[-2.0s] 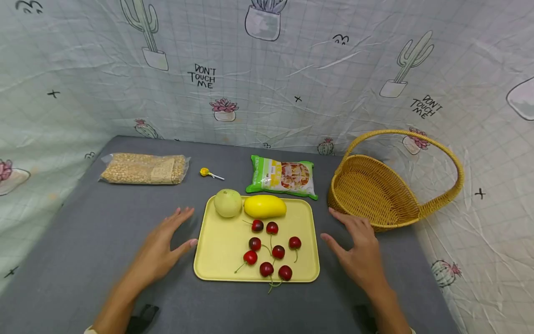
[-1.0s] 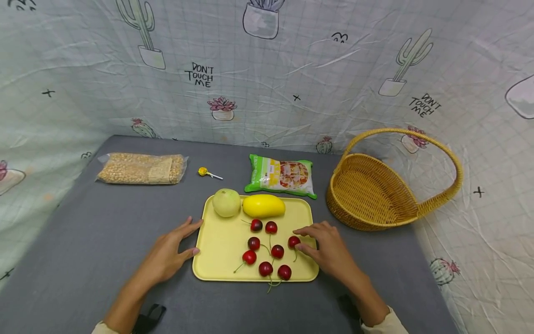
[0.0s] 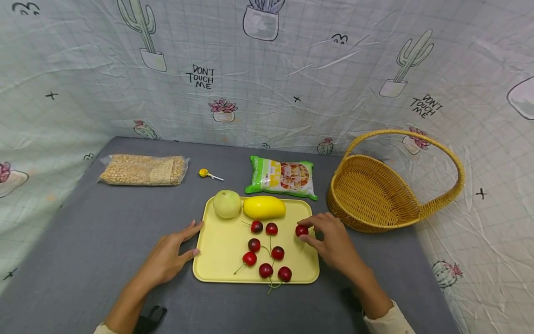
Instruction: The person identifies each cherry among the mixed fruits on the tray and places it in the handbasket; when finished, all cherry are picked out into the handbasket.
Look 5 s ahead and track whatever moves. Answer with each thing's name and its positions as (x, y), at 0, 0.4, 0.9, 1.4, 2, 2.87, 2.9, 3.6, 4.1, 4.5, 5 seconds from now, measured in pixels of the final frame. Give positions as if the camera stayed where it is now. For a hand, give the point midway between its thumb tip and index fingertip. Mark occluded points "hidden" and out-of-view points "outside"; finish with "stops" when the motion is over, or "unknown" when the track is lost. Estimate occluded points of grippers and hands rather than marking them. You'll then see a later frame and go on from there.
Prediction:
dark red cherry: (301, 231) (315, 215) (338, 196) (350, 187) (353, 182) (345, 188) stops
right hand: (298, 234) (313, 217) (337, 197) (350, 186) (352, 181) (345, 188) (345, 188) (349, 179) (348, 175) (328, 188) (295, 216)

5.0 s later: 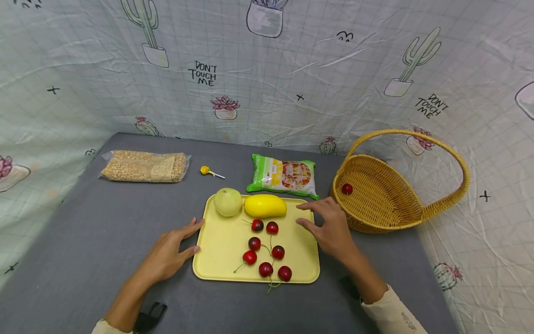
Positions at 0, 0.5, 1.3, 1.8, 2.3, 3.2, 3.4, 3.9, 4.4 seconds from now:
dark red cherry: (272, 227) (272, 227) (274, 228) (282, 221) (295, 211) (330, 193) (338, 191) (354, 188) (359, 190)
right hand: (295, 215) (274, 231) (270, 232) (279, 224) (292, 214) (330, 194) (337, 192) (352, 189) (357, 191)

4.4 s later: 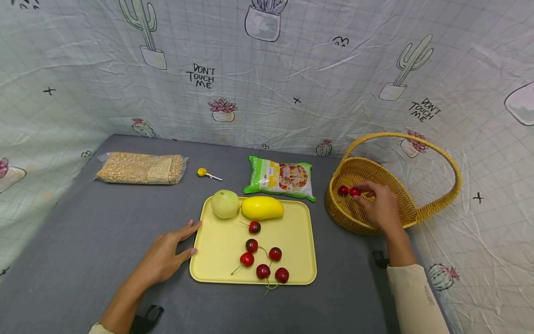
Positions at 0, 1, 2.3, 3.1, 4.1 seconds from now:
right hand: (353, 193) (351, 195) (324, 208) (288, 242) (271, 257)

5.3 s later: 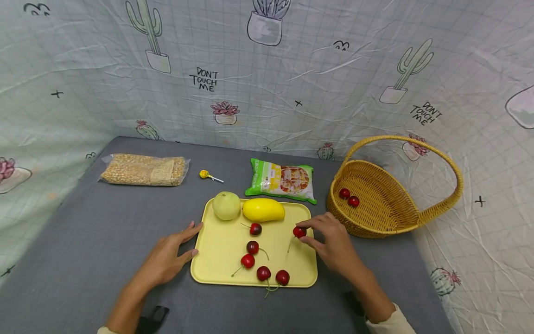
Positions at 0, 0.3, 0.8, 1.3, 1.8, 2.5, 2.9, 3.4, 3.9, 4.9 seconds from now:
dark red cherry: (300, 232) (310, 225) (326, 213) (342, 205) (357, 198) (370, 195) (371, 193) (369, 193) (366, 195) (364, 197)
right hand: (297, 235) (308, 228) (326, 216) (343, 206) (358, 198) (370, 194) (370, 191) (368, 192) (367, 195) (374, 176)

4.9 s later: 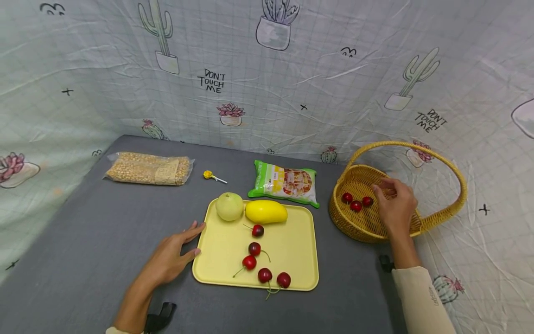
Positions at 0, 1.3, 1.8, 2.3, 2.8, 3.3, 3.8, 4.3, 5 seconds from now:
dark red cherry: (284, 280) (284, 280) (284, 280) (284, 280) (284, 280) (286, 275) (293, 259) (307, 242) (334, 224)
right hand: (378, 182) (324, 226) (298, 259) (284, 279) (278, 285) (281, 280) (289, 262) (303, 246) (331, 227)

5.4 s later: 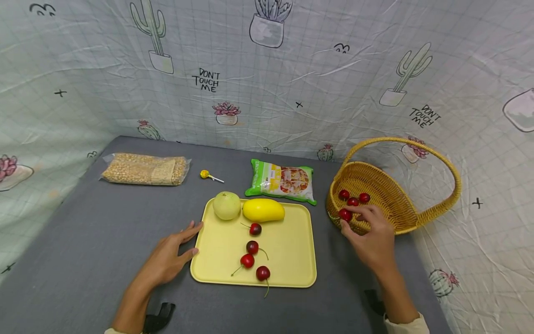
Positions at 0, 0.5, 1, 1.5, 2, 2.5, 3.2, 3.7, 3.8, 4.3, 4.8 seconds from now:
dark red cherry: (345, 215) (360, 208) (373, 206) (372, 207) (367, 210) (364, 210) stops
right hand: (344, 216) (360, 208) (372, 207) (370, 208) (365, 210) (363, 210) (364, 204) (364, 196) (360, 196) (337, 208) (303, 233)

